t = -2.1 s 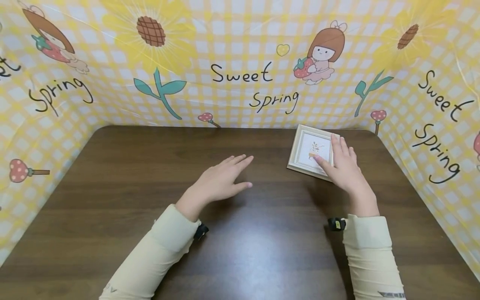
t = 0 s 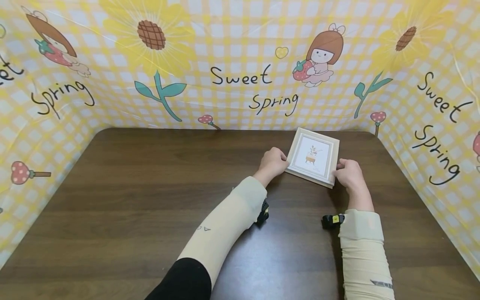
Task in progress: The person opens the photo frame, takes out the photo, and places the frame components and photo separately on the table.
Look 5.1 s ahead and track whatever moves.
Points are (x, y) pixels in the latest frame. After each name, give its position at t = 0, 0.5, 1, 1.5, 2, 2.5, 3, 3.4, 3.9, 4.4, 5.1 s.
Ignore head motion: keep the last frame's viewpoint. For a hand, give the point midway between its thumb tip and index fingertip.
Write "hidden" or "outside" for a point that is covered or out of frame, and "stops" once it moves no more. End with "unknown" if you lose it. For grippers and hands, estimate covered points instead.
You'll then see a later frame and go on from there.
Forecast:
cream photo frame: (312, 157) (310, 158) (304, 159) (298, 159) (287, 160) (278, 163) (269, 165) (263, 167) (253, 169) (247, 174) (242, 179)
left hand: (278, 161) (276, 163) (272, 168) (265, 170) (255, 172) (246, 176) (237, 180) (231, 183) (221, 189) (214, 195) (208, 203)
right hand: (328, 165) (323, 168) (318, 168) (311, 167) (301, 167) (292, 169) (283, 170) (278, 171) (269, 174) (263, 178) (260, 184)

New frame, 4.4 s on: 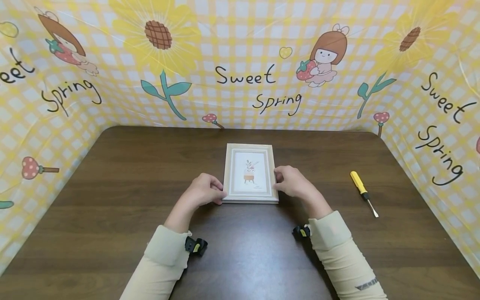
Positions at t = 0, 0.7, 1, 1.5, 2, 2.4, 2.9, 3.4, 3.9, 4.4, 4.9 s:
left hand: (217, 192) (212, 200) (212, 201) (211, 180) (214, 178) (214, 182) stops
right hand: (266, 177) (263, 183) (263, 184) (266, 164) (264, 155) (260, 161) (259, 162) (259, 161) (260, 157) stops

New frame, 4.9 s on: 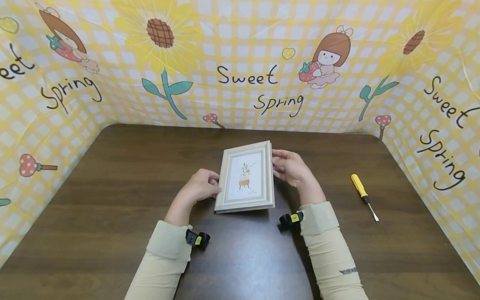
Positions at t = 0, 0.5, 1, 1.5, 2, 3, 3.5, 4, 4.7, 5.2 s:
cream photo frame: (245, 176) (246, 174) (246, 173) (247, 173) (246, 171) (245, 170) (244, 169) (242, 169) (235, 167) (227, 165)
left hand: (213, 183) (214, 183) (215, 183) (215, 176) (225, 165) (244, 165) (240, 166) (237, 164) (226, 160) (211, 156)
right hand: (262, 155) (262, 152) (262, 149) (262, 147) (260, 144) (256, 142) (255, 142) (253, 141) (255, 147) (256, 152)

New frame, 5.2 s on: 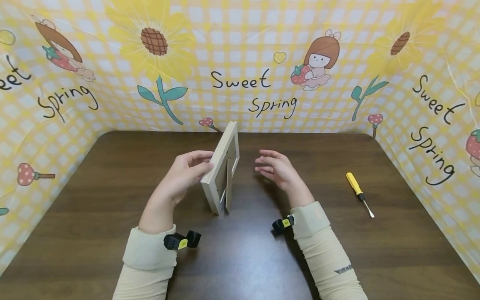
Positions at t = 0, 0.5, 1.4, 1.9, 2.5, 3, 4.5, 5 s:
cream photo frame: (223, 167) (218, 168) (213, 170) (214, 171) (216, 173) (221, 175) (240, 179) (248, 181)
left hand: (207, 159) (197, 159) (184, 162) (184, 166) (186, 171) (191, 174) (210, 191) (216, 191)
right hand: (252, 154) (250, 157) (235, 159) (232, 163) (232, 165) (237, 164) (251, 162) (257, 162)

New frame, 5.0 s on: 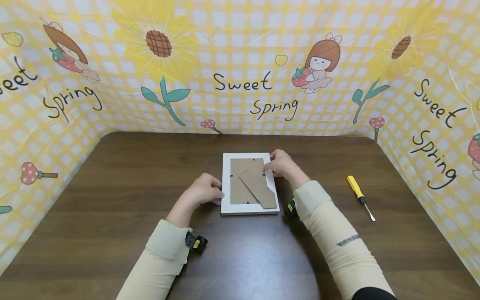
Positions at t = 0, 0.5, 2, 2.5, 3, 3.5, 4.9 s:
yellow-handled screwdriver: (360, 197) (360, 197) (347, 188) (338, 178) (308, 165) (272, 162) (254, 169)
left hand: (217, 192) (218, 187) (217, 185) (218, 186) (218, 185) (219, 187) (219, 180)
right hand: (258, 163) (272, 157) (333, 176) (327, 153) (319, 138) (285, 142) (265, 153)

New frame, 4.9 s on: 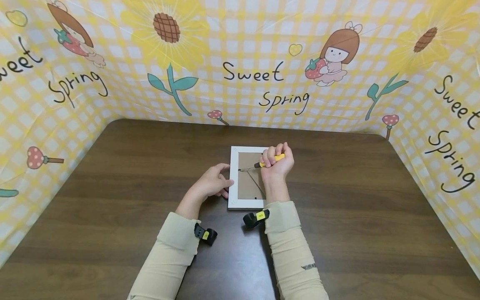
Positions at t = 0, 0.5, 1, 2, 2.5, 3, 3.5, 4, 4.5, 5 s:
yellow-handled screwdriver: (262, 164) (261, 164) (260, 163) (246, 157) (237, 153) (250, 156) (268, 148) (287, 131) (284, 146) (283, 147)
left hand: (224, 173) (224, 174) (224, 174) (224, 174) (224, 174) (224, 174) (222, 175) (215, 187) (219, 194) (222, 194)
right hand: (273, 148) (272, 149) (267, 150) (244, 143) (231, 141) (251, 139) (268, 127) (266, 122) (270, 150) (271, 152)

